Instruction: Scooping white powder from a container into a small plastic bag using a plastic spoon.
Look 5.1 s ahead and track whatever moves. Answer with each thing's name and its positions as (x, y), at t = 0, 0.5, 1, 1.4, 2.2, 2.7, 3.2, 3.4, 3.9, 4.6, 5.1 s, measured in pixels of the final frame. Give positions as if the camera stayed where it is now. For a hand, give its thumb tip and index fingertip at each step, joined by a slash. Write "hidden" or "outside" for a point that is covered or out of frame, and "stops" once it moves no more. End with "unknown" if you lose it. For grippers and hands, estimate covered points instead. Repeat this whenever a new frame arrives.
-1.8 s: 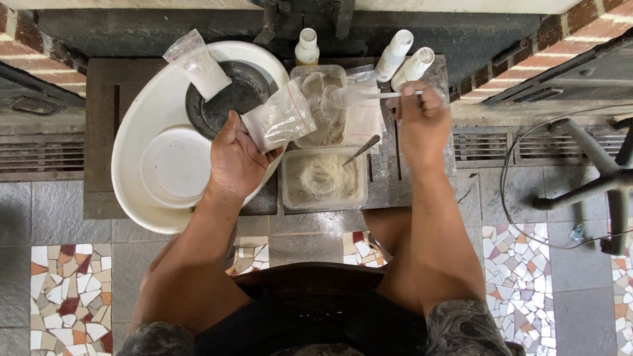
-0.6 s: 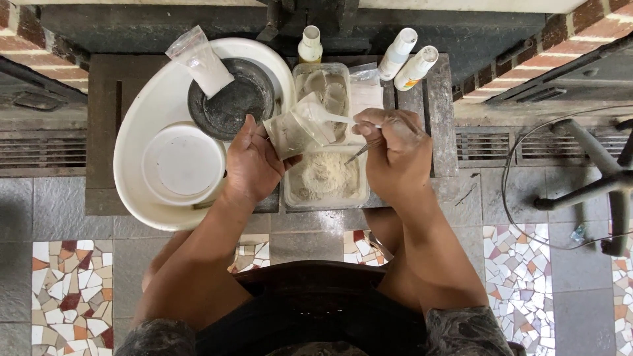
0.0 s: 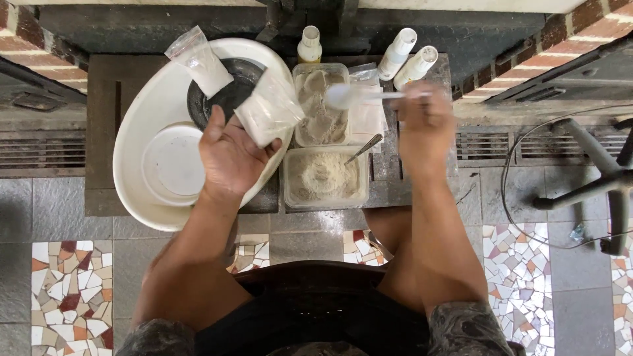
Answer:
small zip bag of white powder: (269, 109) (272, 108) (274, 108) (275, 110) (276, 113) (277, 113) (283, 116) (287, 119) (289, 121) (304, 132) (279, 114)
white plastic spoon: (370, 95) (353, 102) (339, 103) (348, 94) (354, 96) (355, 97) (378, 89) (377, 93) (368, 102) (357, 118) (361, 106)
left hand: (213, 105)/(257, 103) (213, 103)/(259, 103) (214, 103)/(260, 103) (215, 104)/(261, 103) (215, 106)/(262, 104) (216, 107)/(262, 106) (223, 109)/(269, 109) (228, 107)/(274, 111) (229, 107)/(277, 111) (250, 121)/(292, 120) (219, 106)/(267, 105)
right hand: (414, 92)/(405, 99) (377, 103)/(364, 103) (357, 105)/(348, 103) (373, 102)/(362, 95) (367, 101)/(364, 104) (377, 98)/(368, 96) (420, 85)/(404, 85) (437, 85)/(421, 93) (421, 90)/(401, 100) (392, 109)/(380, 118) (403, 93)/(392, 96)

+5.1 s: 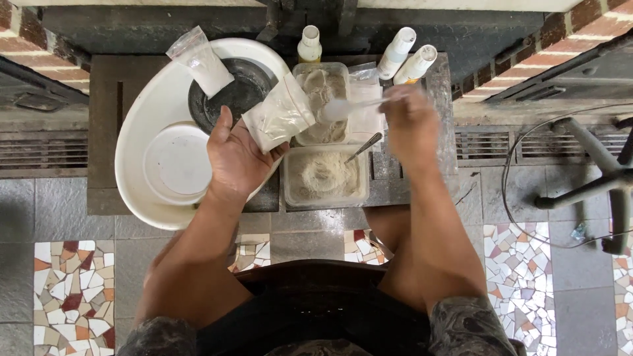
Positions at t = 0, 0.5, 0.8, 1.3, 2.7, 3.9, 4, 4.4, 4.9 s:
small zip bag of white powder: (279, 114) (281, 115) (279, 114) (277, 115) (280, 115) (289, 122) (297, 127) (305, 133) (286, 122)
white plastic spoon: (360, 105) (352, 108) (344, 114) (343, 107) (355, 95) (364, 102) (361, 107) (351, 117) (365, 109)
left hand: (220, 106)/(267, 104) (222, 107)/(268, 106) (220, 106)/(266, 107) (219, 106)/(264, 108) (220, 106)/(267, 108) (230, 107)/(276, 110) (238, 114)/(285, 115) (248, 118)/(295, 121) (226, 112)/(276, 110)
right hand: (402, 92)/(392, 95) (376, 103)/(366, 104) (369, 107)/(357, 110) (371, 108)/(356, 107) (386, 95)/(373, 93) (407, 89)/(392, 102) (397, 93)/(382, 104) (380, 111)/(372, 122) (417, 99)/(402, 107)

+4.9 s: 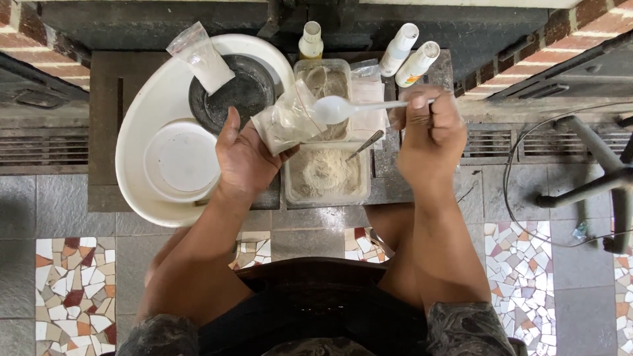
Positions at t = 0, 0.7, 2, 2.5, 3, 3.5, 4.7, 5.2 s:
small zip bag of white powder: (288, 119) (281, 114) (313, 117) (286, 101) (274, 102) (271, 107) stops
white plastic spoon: (368, 106) (346, 106) hidden (346, 106) (342, 105) (338, 93) (350, 97) (352, 99)
left hand: (227, 109)/(278, 106) (227, 103)/(269, 102) (280, 122)/(318, 124) (252, 114)/(275, 100) (239, 104)/(258, 97) (241, 107)/(257, 101) (228, 98)/(256, 102) (231, 99)/(258, 104)
right hand: (421, 96)/(406, 104) (361, 110)/(358, 106) (323, 119)/(329, 122) (360, 101)/(379, 81) (357, 103)/(350, 99) (359, 96)/(348, 92) (372, 100)/(364, 101) (369, 101)/(360, 97)

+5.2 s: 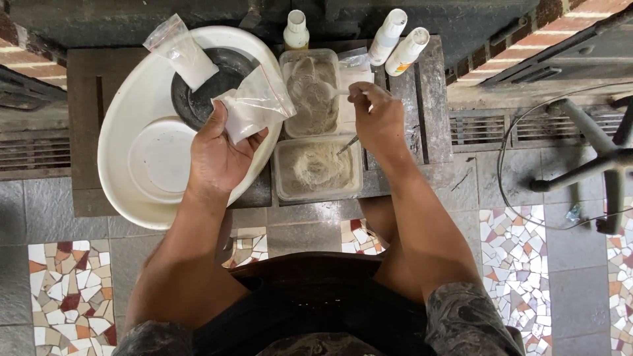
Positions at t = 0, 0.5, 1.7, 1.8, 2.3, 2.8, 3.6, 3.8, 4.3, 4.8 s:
small zip bag of white powder: (256, 104) (259, 105) (276, 110) (278, 109) (279, 115) (256, 105) (261, 107) (261, 108) (264, 113) (278, 117)
white plastic spoon: (341, 92) (352, 86) (347, 95) (345, 96) (331, 105) (340, 91) (343, 82) (352, 75) (355, 89) (345, 99)
left hand: (214, 97)/(244, 101) (219, 100)/(243, 100) (236, 105)/(267, 102) (236, 105)/(266, 101) (220, 105)/(268, 102) (202, 102)/(242, 97) (210, 106)/(246, 92) (212, 106)/(248, 92) (216, 105)/(251, 95) (225, 106)/(266, 107)
right hand: (360, 94)/(350, 90) (377, 81)/(365, 81) (384, 85)/(371, 93) (376, 87)/(362, 96) (359, 102)/(349, 105) (358, 93)/(351, 89) (367, 85)/(358, 79) (377, 83)/(368, 74) (404, 79)/(395, 88) (376, 86)/(361, 97)

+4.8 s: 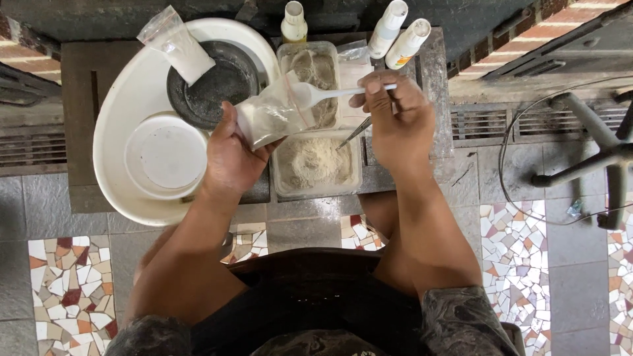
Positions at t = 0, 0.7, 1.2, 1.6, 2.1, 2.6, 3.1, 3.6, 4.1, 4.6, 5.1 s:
small zip bag of white powder: (275, 112) (280, 116) (277, 114) (275, 116) (268, 112) (251, 94) (250, 94) (254, 98) (257, 99) (267, 104) (269, 105)
white plastic spoon: (341, 93) (320, 105) (335, 103) (328, 107) (341, 96) (342, 78) (340, 75) (346, 73) (355, 78) (346, 85) (317, 109)
left hand: (221, 100)/(262, 101) (235, 108)/(270, 104) (228, 105)/(267, 101) (252, 110)/(264, 103) (227, 103)/(264, 97) (205, 98)/(241, 85) (205, 97)/(242, 84) (209, 98)/(237, 85) (213, 96)/(240, 88) (220, 98)/(248, 90) (221, 100)/(254, 92)
right hand: (373, 79)/(358, 90) (341, 105)/(333, 111) (364, 91)/(348, 96) (363, 101)/(350, 108) (384, 90)/(375, 91) (363, 77)/(355, 72) (363, 79)/(352, 70) (378, 84)/(360, 70) (410, 66)/(398, 73) (390, 73)/(377, 80) (348, 109)/(337, 105)

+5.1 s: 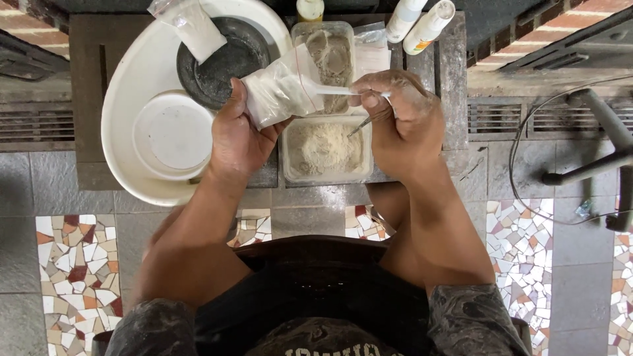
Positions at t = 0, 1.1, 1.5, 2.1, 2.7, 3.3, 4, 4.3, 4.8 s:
small zip bag of white powder: (282, 88) (260, 77) (263, 77) (268, 85) (281, 91) (293, 95) (281, 93) (253, 73) (260, 79)
white plastic spoon: (336, 91) (360, 63) (354, 65) (383, 55) (369, 68) (335, 85) (355, 82) (359, 66) (350, 71)
left hand: (233, 80)/(267, 73) (210, 71)/(247, 71) (214, 72)/(250, 71) (222, 74)/(257, 76) (233, 82)/(268, 78) (245, 88)/(279, 85) (235, 83)/(270, 83) (207, 71)/(241, 56) (212, 71)/(247, 70)
right hand: (369, 92)/(357, 88) (378, 66)/(368, 64) (372, 68)/(363, 64) (450, 47)/(425, 53) (416, 59)/(400, 66) (363, 91)/(350, 94) (400, 81)/(381, 89) (393, 68)/(379, 65) (374, 69)/(362, 68)

